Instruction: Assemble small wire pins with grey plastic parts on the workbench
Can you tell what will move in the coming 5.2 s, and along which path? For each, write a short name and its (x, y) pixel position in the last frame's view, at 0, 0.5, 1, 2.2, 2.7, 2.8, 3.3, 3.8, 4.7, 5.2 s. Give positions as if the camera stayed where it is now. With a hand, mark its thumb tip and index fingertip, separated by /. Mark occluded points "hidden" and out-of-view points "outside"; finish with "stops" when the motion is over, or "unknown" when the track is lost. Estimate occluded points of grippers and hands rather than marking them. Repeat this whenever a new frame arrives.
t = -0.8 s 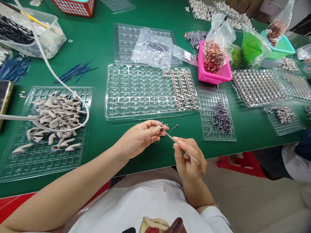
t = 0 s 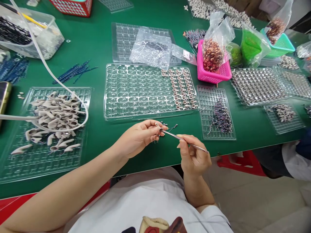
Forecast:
left hand: (162, 127)/(162, 127) (162, 127)/(162, 126) (162, 127)/(163, 126) (161, 127)/(161, 128) (163, 127)/(163, 127) (162, 127)/(162, 127) (163, 128)/(162, 127) (166, 133)/(165, 134) (165, 131)/(164, 133) (164, 131)/(164, 132)
right hand: (182, 143)/(184, 139) (179, 143)/(184, 139) (178, 142)/(183, 138) (187, 137)/(187, 136) (184, 141)/(187, 138) (182, 142)/(185, 138) (181, 141)/(183, 138) (185, 135)/(185, 134) (185, 137)/(185, 135) (184, 139)/(184, 137)

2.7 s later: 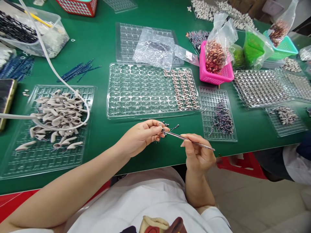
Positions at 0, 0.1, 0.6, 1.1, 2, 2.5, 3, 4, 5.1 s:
metal tweezers: (190, 140) (188, 141) (188, 141) (189, 138) (188, 138) (185, 141) (190, 136) (189, 133) (189, 133)
grey plastic earbud shell: (162, 131) (162, 131) (163, 131) (165, 133) (164, 133) (164, 133) (165, 130) (168, 139) (167, 139)
left hand: (165, 127)/(165, 127) (165, 127)/(164, 127) (165, 128)/(164, 127) (168, 133)/(167, 133) (167, 131)/(166, 133) (167, 131)/(166, 132) (168, 129)/(166, 133) (171, 142)/(169, 137) (162, 137)/(159, 142)
right hand: (186, 142)/(189, 138) (184, 142)/(188, 139) (183, 141)/(185, 138) (187, 136)/(187, 135) (187, 137)/(187, 136) (186, 139)/(186, 137) (190, 132)/(195, 122) (174, 143)/(172, 142) (172, 142)/(171, 142)

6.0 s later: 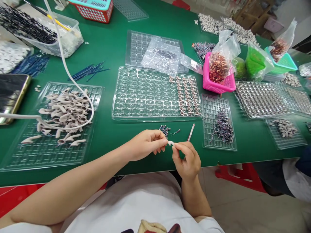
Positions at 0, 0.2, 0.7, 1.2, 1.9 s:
left hand: (171, 141)/(165, 148) (171, 141)/(166, 147) (169, 145)/(164, 149) (173, 159)/(173, 152) unknown
right hand: (174, 148)/(174, 146) (175, 148)/(176, 145) (177, 148)/(177, 147) (175, 152)/(175, 150) (171, 157)/(170, 152)

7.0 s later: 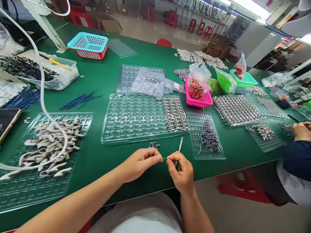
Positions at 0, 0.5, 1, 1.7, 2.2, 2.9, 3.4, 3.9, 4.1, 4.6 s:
grey plastic earbud shell: (161, 159) (159, 159) (157, 159) (155, 155) (162, 157) (162, 154) (161, 155) stops
small blue wire pin: (165, 159) (164, 159) (163, 159) (168, 154) (168, 155) (172, 156) (170, 157) stops
left hand: (162, 157)/(160, 164) (162, 158)/(157, 163) (157, 157)/(155, 164) (159, 156)/(163, 153) (164, 157)/(162, 162) (165, 155)/(165, 154) stops
right hand: (170, 161)/(168, 162) (167, 162)/(165, 161) (169, 160)/(168, 162) (176, 157)/(174, 158) (176, 157)/(173, 157) (180, 162)/(177, 160) (177, 162)/(175, 161) (177, 161)/(175, 161) (177, 161)/(175, 161) (173, 163)/(173, 161)

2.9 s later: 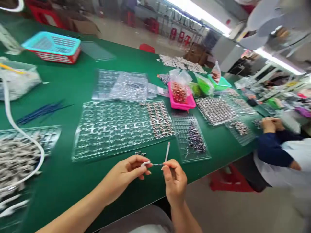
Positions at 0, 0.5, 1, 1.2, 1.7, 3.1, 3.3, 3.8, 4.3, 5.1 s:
grey plastic earbud shell: (146, 164) (145, 165) (145, 165) (145, 166) (146, 166) (149, 168) (149, 170) (149, 171) (150, 172) (150, 174)
left hand: (149, 165)/(150, 163) (148, 166)/(150, 163) (148, 167)/(150, 163) (148, 167)/(150, 163) (149, 168)/(151, 163) (148, 172)/(153, 166) (148, 173)/(153, 168) (145, 173)/(153, 168) (145, 174)/(153, 170) (146, 176)/(154, 171)
right hand: (166, 169)/(163, 167) (164, 169)/(161, 169) (163, 168)/(161, 169) (163, 169)/(161, 169) (159, 171)/(158, 170) (156, 172)/(153, 169) (155, 175)/(152, 170) (156, 175)/(154, 172) (155, 175)/(153, 173) (156, 176)/(154, 175)

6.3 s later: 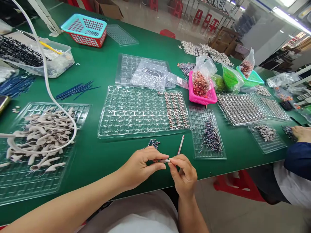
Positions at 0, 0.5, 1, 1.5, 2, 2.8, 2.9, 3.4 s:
metal tweezers: (180, 150) (180, 150) (180, 150) (180, 150) (180, 150) (181, 148) (180, 148) (194, 158)
grey plastic earbud shell: (166, 161) (166, 160) (168, 157) (167, 159) (167, 159) (158, 146) (157, 147) (154, 144)
left hand: (165, 164)/(170, 159) (164, 164)/(170, 158) (164, 167)/(168, 152) (161, 158)/(164, 159) (160, 155)/(162, 159) (160, 148)/(161, 149) (158, 147)/(160, 146) (155, 141)/(160, 140)
right hand: (171, 164)/(170, 162) (170, 164)/(169, 162) (173, 162)/(172, 161) (171, 162)/(170, 163) (172, 162)/(171, 163) (181, 151)/(182, 146) (182, 153)/(182, 147) (186, 159)/(187, 154)

